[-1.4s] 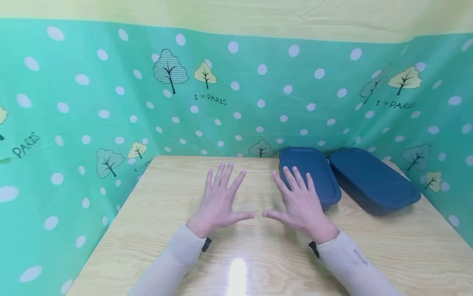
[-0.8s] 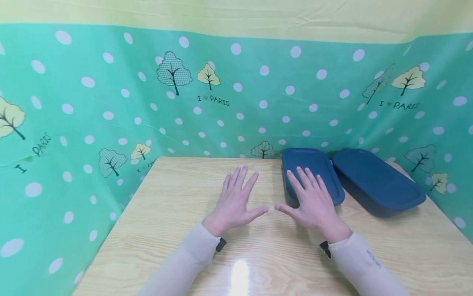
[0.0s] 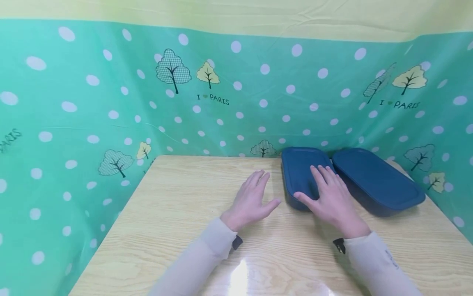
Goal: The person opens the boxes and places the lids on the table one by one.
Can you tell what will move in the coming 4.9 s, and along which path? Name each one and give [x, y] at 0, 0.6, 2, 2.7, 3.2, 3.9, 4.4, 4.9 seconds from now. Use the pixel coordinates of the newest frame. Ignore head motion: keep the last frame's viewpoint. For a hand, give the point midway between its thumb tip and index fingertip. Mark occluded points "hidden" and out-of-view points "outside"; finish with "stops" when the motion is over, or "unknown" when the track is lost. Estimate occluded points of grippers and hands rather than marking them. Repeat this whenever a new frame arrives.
smaller dark blue box: [299, 206] [299, 206] [299, 206] [314, 207] [315, 208] [313, 208] [312, 210] [309, 209]
left hand: [272, 187] [279, 186] [287, 186] [289, 189] [290, 190] [289, 190] stops
right hand: [303, 181] [314, 180] [329, 180] [340, 184] [340, 185] [338, 185] [337, 185] [334, 185]

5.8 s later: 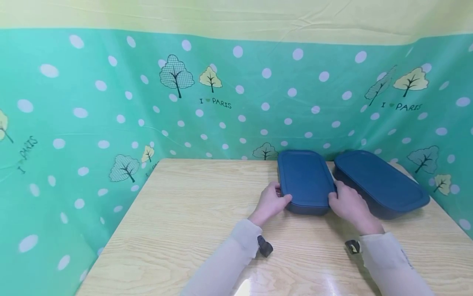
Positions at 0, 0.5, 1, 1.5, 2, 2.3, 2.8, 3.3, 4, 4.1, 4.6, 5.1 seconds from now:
smaller dark blue lid: [305, 177] [305, 176] [304, 177] [302, 177] [300, 178] [300, 178] [298, 178] [296, 178] [292, 178] [292, 178] [289, 178] [285, 177]
smaller dark blue box: [307, 210] [307, 209] [306, 209] [305, 210] [302, 211] [303, 211] [300, 211] [298, 211] [294, 211] [294, 211] [291, 210] [287, 210]
left hand: [285, 193] [285, 193] [284, 192] [282, 190] [280, 191] [279, 191] [276, 191] [274, 191] [270, 191] [269, 191] [266, 191] [264, 190]
right hand: [334, 186] [333, 186] [332, 186] [331, 187] [330, 188] [330, 188] [326, 187] [324, 188] [319, 188] [318, 188] [315, 187] [312, 186]

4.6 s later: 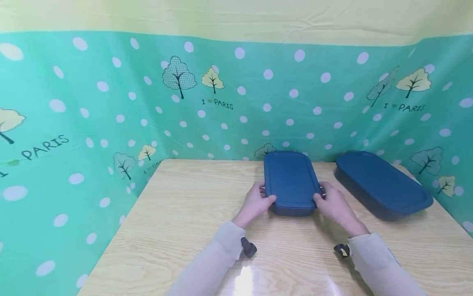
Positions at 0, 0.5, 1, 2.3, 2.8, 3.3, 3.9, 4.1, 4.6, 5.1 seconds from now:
smaller dark blue lid: [290, 178] [287, 178] [282, 178] [273, 177] [271, 177] [267, 177] [265, 177] [264, 177] [261, 177] [260, 177]
smaller dark blue box: [293, 211] [289, 211] [285, 211] [276, 209] [273, 209] [269, 209] [266, 209] [265, 209] [263, 209] [261, 209]
left hand: [268, 192] [266, 191] [260, 191] [251, 191] [248, 191] [245, 191] [242, 192] [241, 192] [239, 192] [237, 192]
right hand: [317, 188] [314, 187] [309, 187] [299, 185] [296, 186] [292, 185] [289, 186] [288, 185] [286, 186] [283, 186]

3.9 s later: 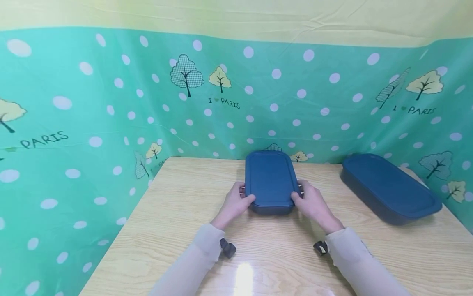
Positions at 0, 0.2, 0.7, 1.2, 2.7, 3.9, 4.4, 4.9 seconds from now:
smaller dark blue lid: [271, 178] [270, 178] [267, 178] [265, 178] [259, 177] stops
smaller dark blue box: [272, 210] [271, 210] [268, 210] [267, 210] [260, 209] stops
left hand: [247, 192] [247, 191] [244, 192] [243, 192] [235, 191] [232, 186] stops
right hand: [295, 186] [294, 186] [292, 187] [289, 187] [282, 186] [280, 181] stops

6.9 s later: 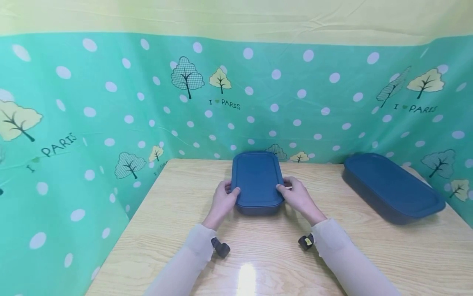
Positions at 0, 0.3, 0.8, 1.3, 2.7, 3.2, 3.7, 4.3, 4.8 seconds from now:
left hand: [232, 185] [232, 184] [232, 184] [232, 185] [231, 186] [232, 187] [233, 185] [245, 189] [258, 199]

